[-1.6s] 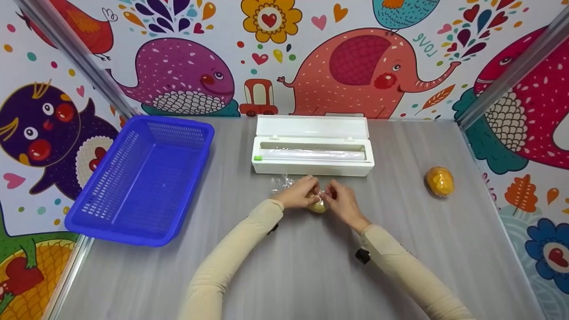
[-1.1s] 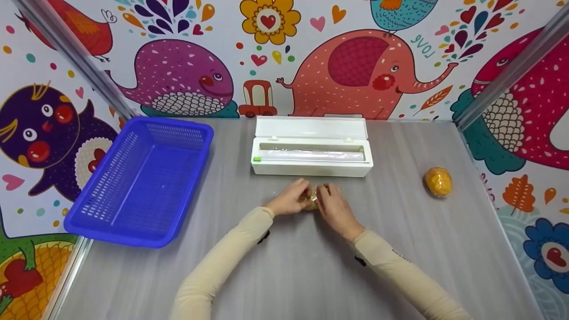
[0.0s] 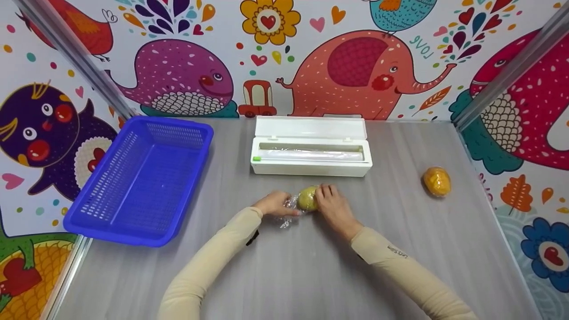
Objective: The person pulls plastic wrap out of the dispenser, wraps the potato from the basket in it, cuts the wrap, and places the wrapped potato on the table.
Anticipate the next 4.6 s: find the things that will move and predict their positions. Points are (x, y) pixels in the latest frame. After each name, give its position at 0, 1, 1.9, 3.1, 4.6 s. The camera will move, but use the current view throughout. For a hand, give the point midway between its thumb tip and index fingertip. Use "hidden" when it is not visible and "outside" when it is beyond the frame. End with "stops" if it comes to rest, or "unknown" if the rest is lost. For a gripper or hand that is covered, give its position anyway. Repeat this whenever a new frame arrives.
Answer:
yellow-green potato: (309, 199) (309, 199) (307, 203) (310, 198) (315, 210)
clear plastic wrap sheet: (296, 206) (309, 198) (307, 203) (310, 199) (315, 209)
left hand: (294, 216) (307, 218) (299, 221) (309, 216) (324, 205)
right hand: (321, 198) (312, 202) (311, 204) (311, 203) (319, 200)

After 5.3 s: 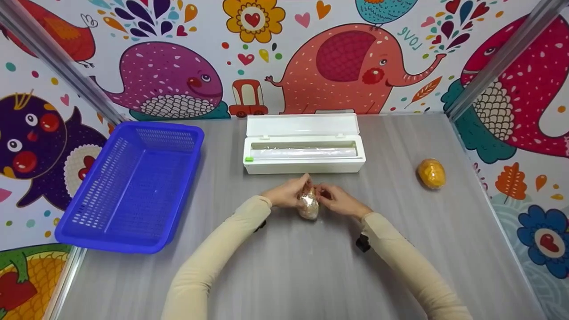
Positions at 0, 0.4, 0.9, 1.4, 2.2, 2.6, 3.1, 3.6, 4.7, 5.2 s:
right hand: (314, 203) (316, 201) (314, 197) (316, 196) (306, 207) (301, 204) (303, 201) (305, 202) (304, 204) (300, 206)

